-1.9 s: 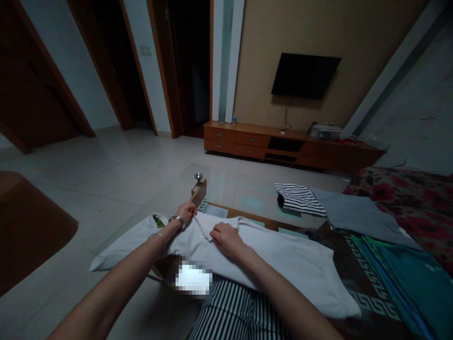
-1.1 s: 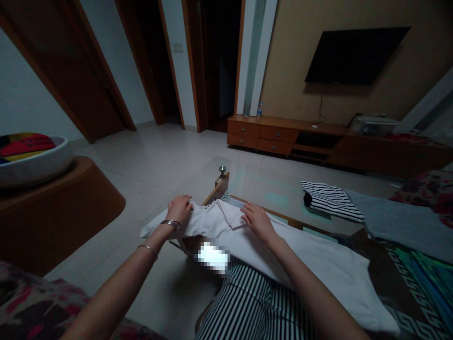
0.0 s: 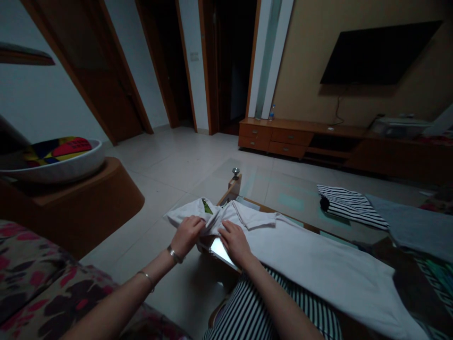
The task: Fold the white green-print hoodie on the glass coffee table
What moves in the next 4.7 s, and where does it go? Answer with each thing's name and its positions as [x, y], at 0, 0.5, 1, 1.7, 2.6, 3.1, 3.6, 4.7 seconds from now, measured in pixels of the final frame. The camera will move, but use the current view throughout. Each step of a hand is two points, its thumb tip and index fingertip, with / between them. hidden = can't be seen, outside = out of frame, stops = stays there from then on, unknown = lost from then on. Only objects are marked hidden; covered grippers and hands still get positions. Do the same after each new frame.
white green-print hoodie: [280, 249] [280, 249] [281, 249] [283, 249] [280, 249] [301, 254] [303, 255] [286, 243]
left hand: [201, 228]/[204, 228] [199, 220]/[197, 215] [197, 197]/[192, 204] [204, 201]/[203, 202] [183, 204]/[185, 203] [252, 220]/[253, 218] [241, 215]/[244, 210] [256, 228]/[257, 216]

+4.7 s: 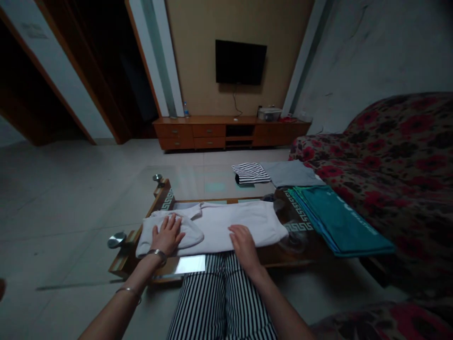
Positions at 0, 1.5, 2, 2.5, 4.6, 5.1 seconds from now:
white green-print hoodie: [212, 229] [202, 227] [172, 233] [173, 241] [188, 238] [213, 244]
left hand: [182, 232]/[182, 220] [219, 222]/[217, 212] [202, 244]/[207, 232] [204, 266]/[207, 264] [156, 243]/[158, 244] unknown
right hand: [233, 234]/[228, 229] [232, 196]/[233, 192] [169, 202]/[173, 200] unknown

